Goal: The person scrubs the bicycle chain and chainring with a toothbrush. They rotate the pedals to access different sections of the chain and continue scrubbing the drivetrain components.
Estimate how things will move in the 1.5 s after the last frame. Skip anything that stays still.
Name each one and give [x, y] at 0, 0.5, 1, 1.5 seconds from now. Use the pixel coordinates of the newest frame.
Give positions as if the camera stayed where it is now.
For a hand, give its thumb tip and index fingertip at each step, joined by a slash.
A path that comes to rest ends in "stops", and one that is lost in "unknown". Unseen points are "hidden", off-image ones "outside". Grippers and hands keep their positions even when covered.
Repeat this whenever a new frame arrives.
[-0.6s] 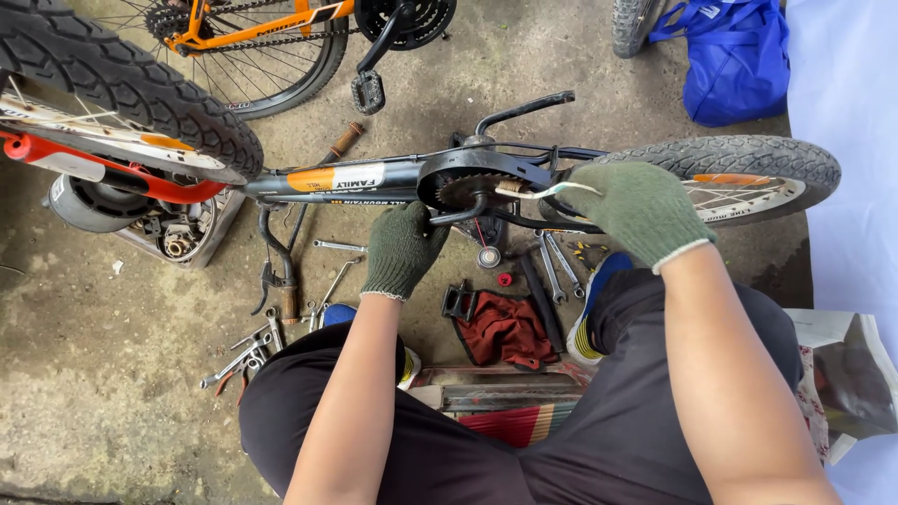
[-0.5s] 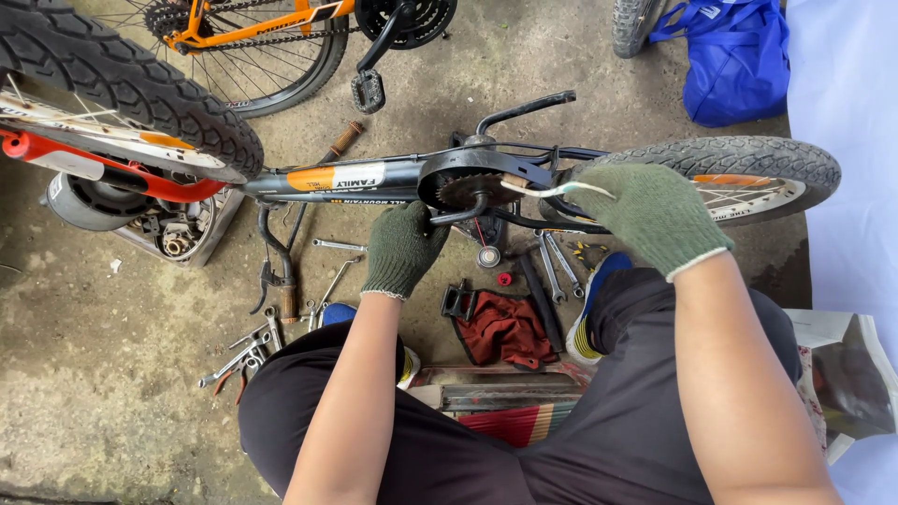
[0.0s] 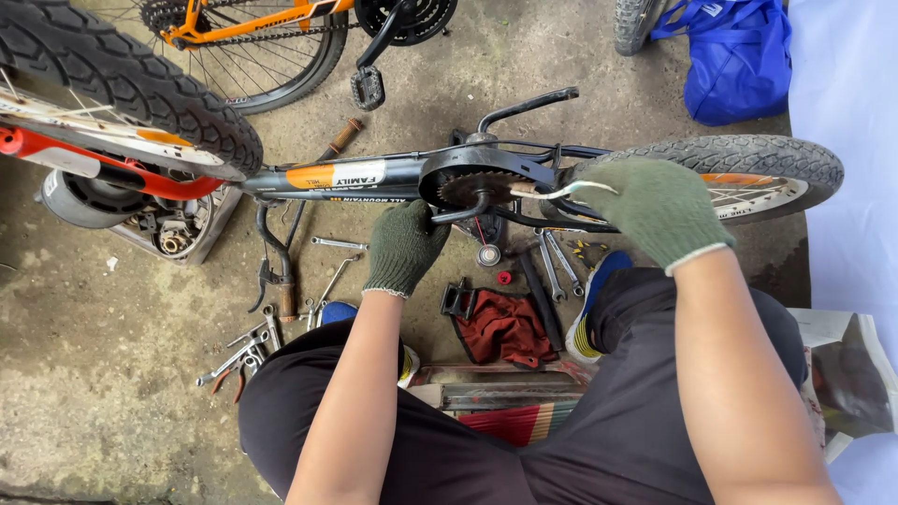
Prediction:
white and green toothbrush: [564, 191] [551, 200] [528, 205] [512, 218]
right hand: [560, 213]/[565, 205] [559, 208]/[564, 198] [553, 211]/[547, 205] [524, 231]/[530, 227]

